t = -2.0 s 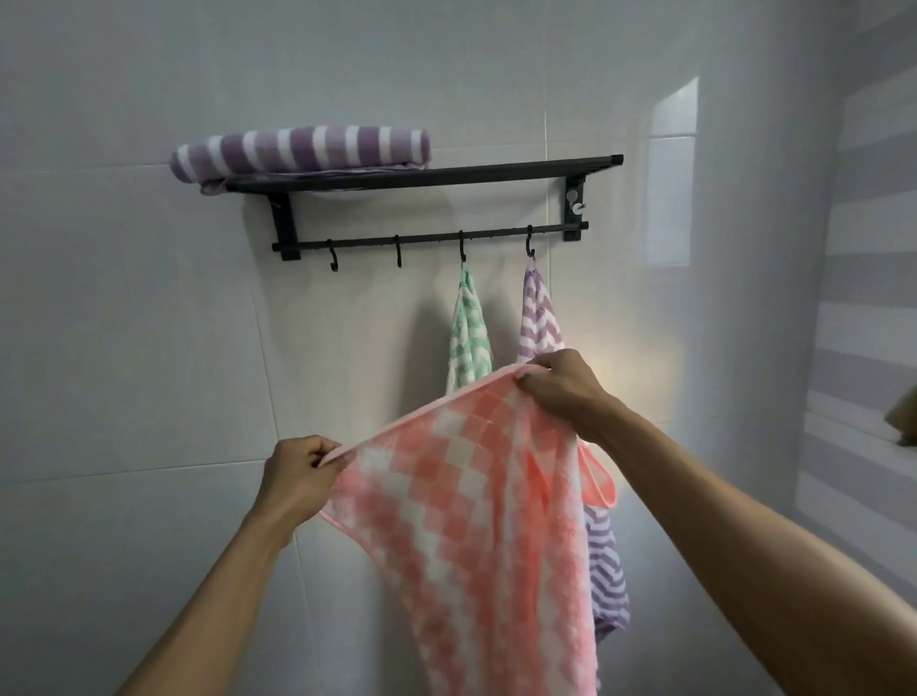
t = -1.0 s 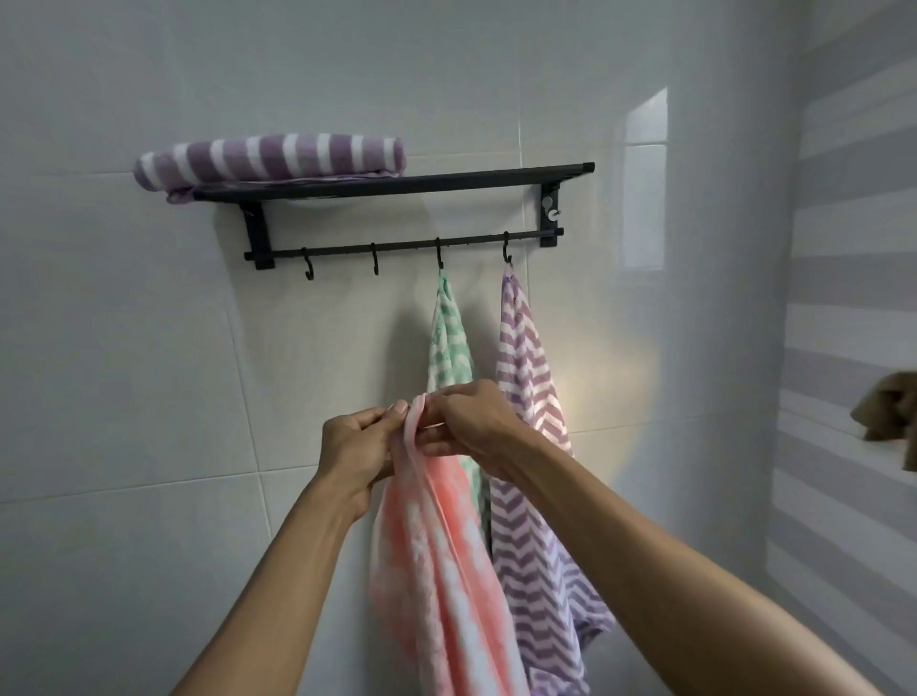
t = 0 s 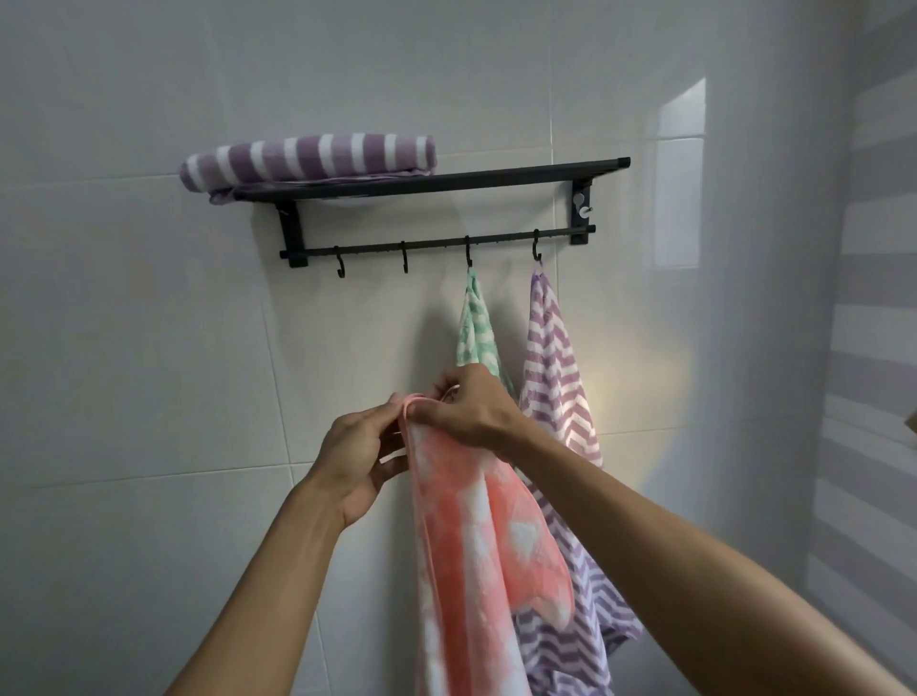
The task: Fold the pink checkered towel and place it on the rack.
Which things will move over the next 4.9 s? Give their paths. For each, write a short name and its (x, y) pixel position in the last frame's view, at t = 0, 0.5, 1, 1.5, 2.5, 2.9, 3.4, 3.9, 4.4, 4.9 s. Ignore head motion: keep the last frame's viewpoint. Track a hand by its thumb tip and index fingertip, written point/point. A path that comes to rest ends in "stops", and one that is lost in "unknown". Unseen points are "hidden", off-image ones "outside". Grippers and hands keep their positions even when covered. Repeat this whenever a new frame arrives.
pink checkered towel: (473, 545) (423, 547) (399, 552) (406, 562) (461, 598) (455, 555) (442, 664) (443, 643) (478, 630) (456, 622)
left hand: (405, 398)/(432, 408) (355, 397)/(370, 389) (250, 421)/(271, 405) (244, 427)/(258, 415) (332, 521)/(336, 542) (351, 509)/(343, 533) (326, 547)/(324, 565) (318, 517)/(328, 523) (319, 553)/(321, 551) (332, 488)/(339, 499)
right hand: (408, 401)/(428, 406) (462, 545)/(463, 538) (528, 483)/(563, 491) (529, 440)/(533, 423) (535, 500)/(542, 504) (543, 504)/(535, 507) (539, 543)/(539, 550) (547, 496)/(525, 506) (536, 466)/(527, 475) (556, 484)/(543, 495)

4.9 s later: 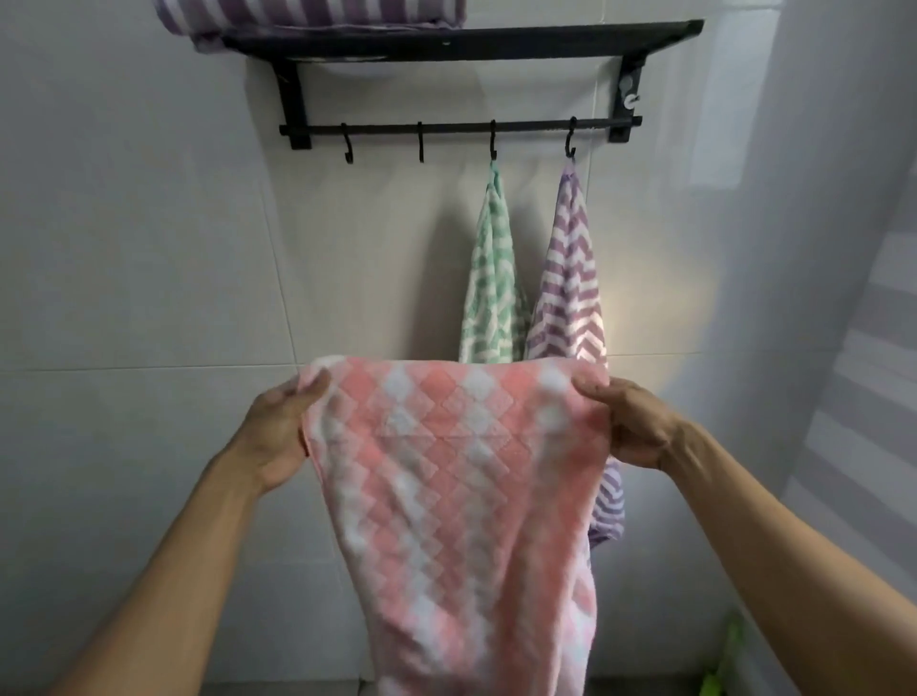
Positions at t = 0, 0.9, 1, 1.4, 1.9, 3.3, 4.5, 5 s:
pink checkered towel: (461, 509) (469, 550) (465, 541) (477, 525) (439, 534) (437, 528) (430, 530) (421, 534)
left hand: (342, 379)/(348, 392) (310, 385)/(278, 374) (322, 388)/(290, 370) (319, 380)/(296, 369) (301, 379)/(303, 368) (339, 458)/(331, 475) (309, 449)/(317, 444) (290, 439)/(263, 406)
right hand: (571, 391)/(555, 402) (575, 381)/(578, 386) (577, 372)/(579, 376) (580, 379)/(587, 378) (581, 388)/(581, 379) (551, 485)/(563, 491) (545, 422)/(548, 430) (536, 403)/(524, 389)

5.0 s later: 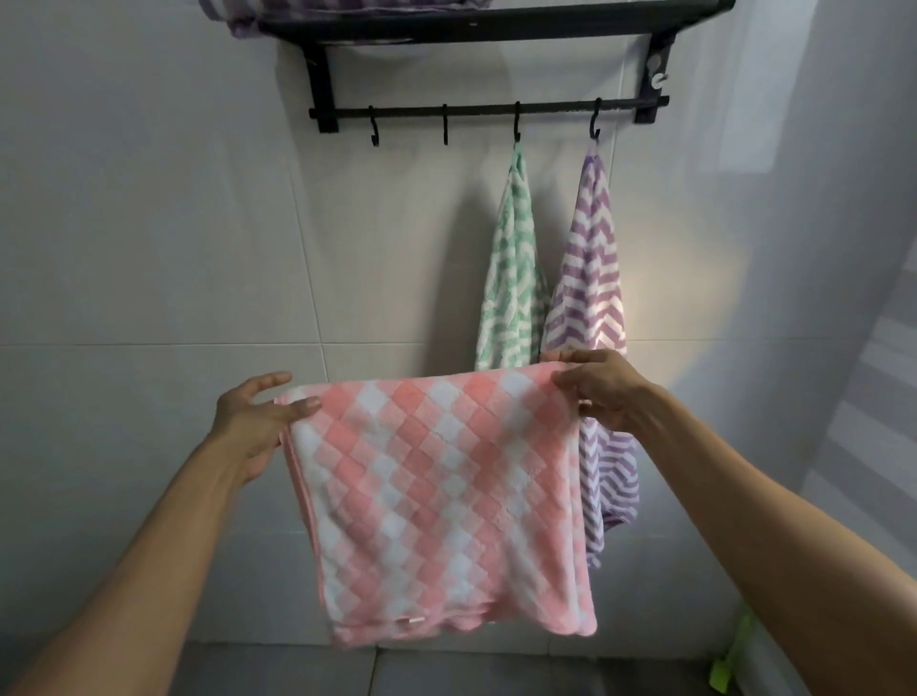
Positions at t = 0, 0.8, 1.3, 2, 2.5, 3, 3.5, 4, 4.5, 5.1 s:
pink checkered towel: (441, 499) (441, 483) (455, 478) (451, 411) (449, 318) (449, 363) (464, 384) (458, 420) (453, 399) (417, 403)
left hand: (320, 407)/(295, 377) (325, 396)/(323, 392) (352, 393)/(350, 417) (344, 392)/(333, 346) (270, 286)/(289, 291) (298, 320)/(314, 342) (293, 355)/(309, 362) (325, 372)/(345, 398) (340, 350)/(367, 363) (315, 347)/(342, 362)
right hand: (554, 380)/(543, 367) (566, 402)/(568, 400) (579, 397)/(561, 416) (570, 371)/(563, 359) (615, 279)/(603, 273) (610, 314)/(593, 302) (615, 315)/(596, 316) (601, 366)/(595, 383) (594, 363)/(571, 365) (526, 440)/(525, 429)

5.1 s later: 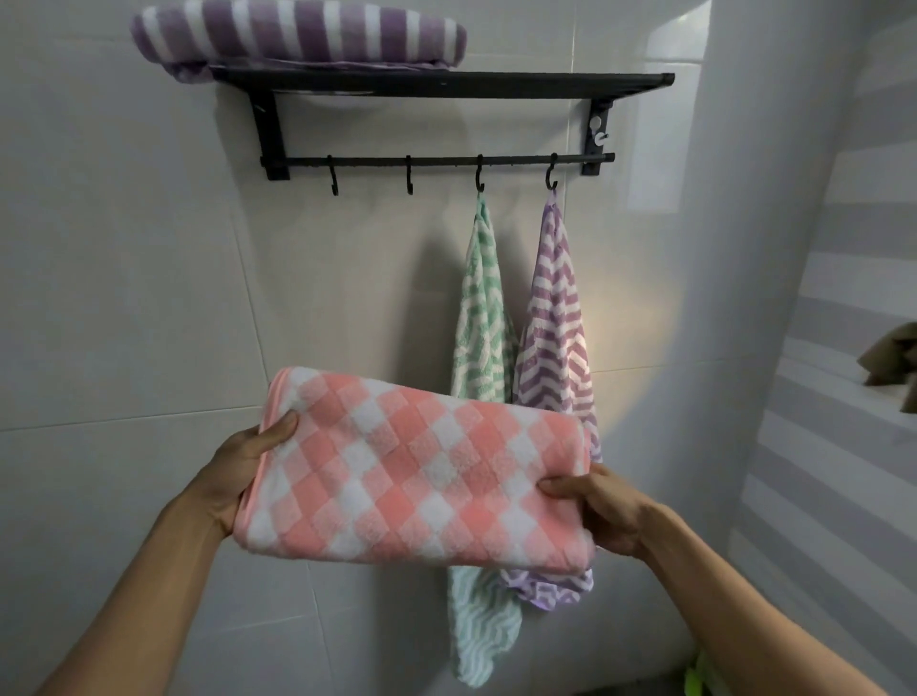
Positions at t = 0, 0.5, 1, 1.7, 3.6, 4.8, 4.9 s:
pink checkered towel: (420, 474) (523, 351) (702, 162) (660, 2) (587, 45) (600, 44) (600, 44)
left hand: (306, 429)/(323, 435) (403, 308)/(399, 323) (553, 89)/(531, 122) outside (455, 27)/(430, 5) (503, 59)/(496, 85) (500, 91)/(495, 111)
right hand: (539, 499)/(531, 485) (656, 328)/(647, 326) (807, 165)/(787, 172) (747, 20)/(732, 37) (694, 33)/(668, 71) (630, 102)/(612, 96) (627, 108)/(614, 107)

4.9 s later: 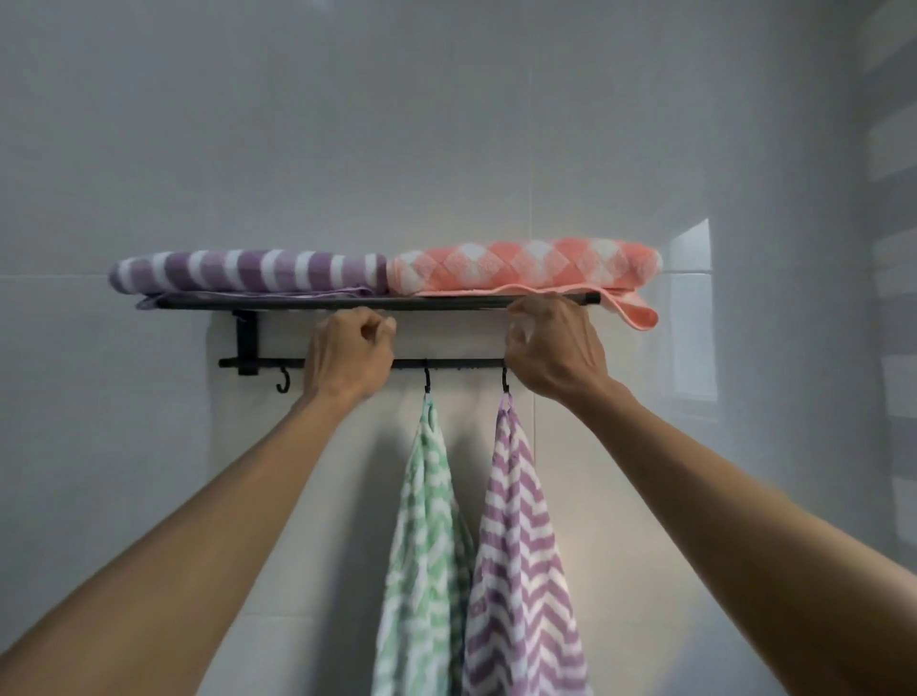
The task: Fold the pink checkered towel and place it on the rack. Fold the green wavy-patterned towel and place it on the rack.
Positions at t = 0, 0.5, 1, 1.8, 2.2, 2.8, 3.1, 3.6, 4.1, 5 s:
green wavy-patterned towel: (423, 567) (423, 567) (423, 567) (399, 523) (376, 554) outside outside outside outside outside
left hand: (388, 317)/(389, 332) (365, 436)/(369, 444) (404, 478)/(396, 478) (388, 420)/(392, 432) (323, 411)/(333, 415) (289, 518)/(285, 501) (348, 662)/(346, 659) (209, 643)/(217, 632) (154, 632)/(146, 622) (117, 616)/(152, 603)
right hand: (524, 331)/(519, 328) (473, 423)/(462, 410) (456, 465)/(458, 453) (436, 418)/(441, 419) (412, 486)/(428, 471) (390, 542)/(396, 534) (346, 640)/(357, 622) (472, 638)/(470, 628) (291, 650)/(310, 622) (195, 567)/(207, 577)

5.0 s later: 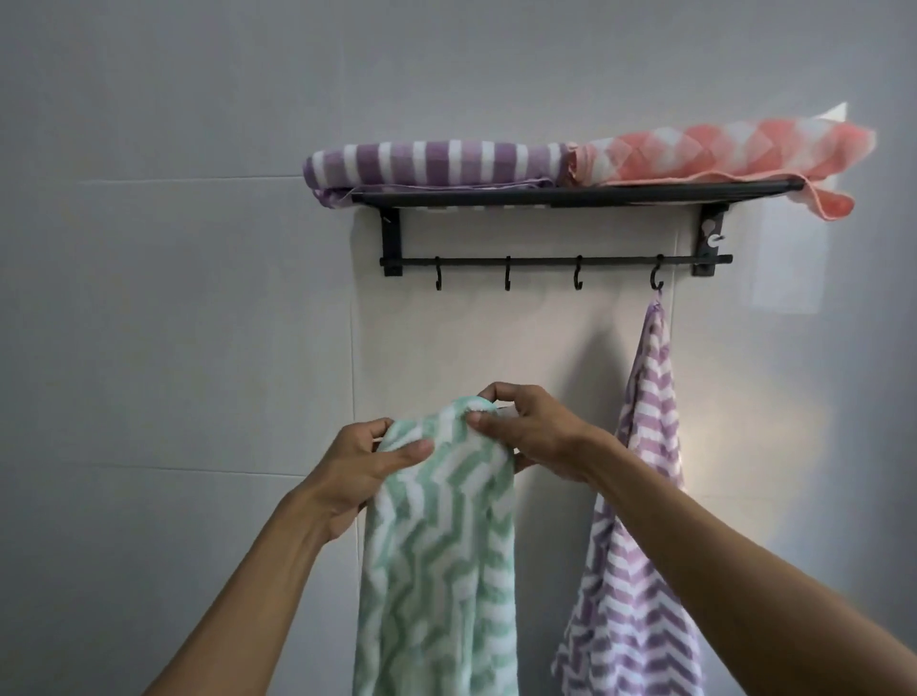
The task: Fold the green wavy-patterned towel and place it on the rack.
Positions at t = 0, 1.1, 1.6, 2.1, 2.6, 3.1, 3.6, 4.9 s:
green wavy-patterned towel: (438, 552) (506, 622) (541, 635) (491, 620) (540, 649) (520, 643) (509, 630) (472, 600)
left hand: (440, 445)/(430, 445) (419, 446)/(426, 451) (514, 495)/(497, 440) (389, 454)/(393, 460) (521, 505)/(535, 500) (464, 497)/(445, 495) (410, 458)/(408, 462) (365, 412)/(376, 407)
right hand: (465, 418)/(476, 426) (484, 495)/(505, 493) (495, 465)/(503, 467) (588, 519)/(603, 536) (528, 485)/(535, 493) (585, 449)/(586, 434) (581, 463)/(554, 448) (546, 618)/(554, 628)

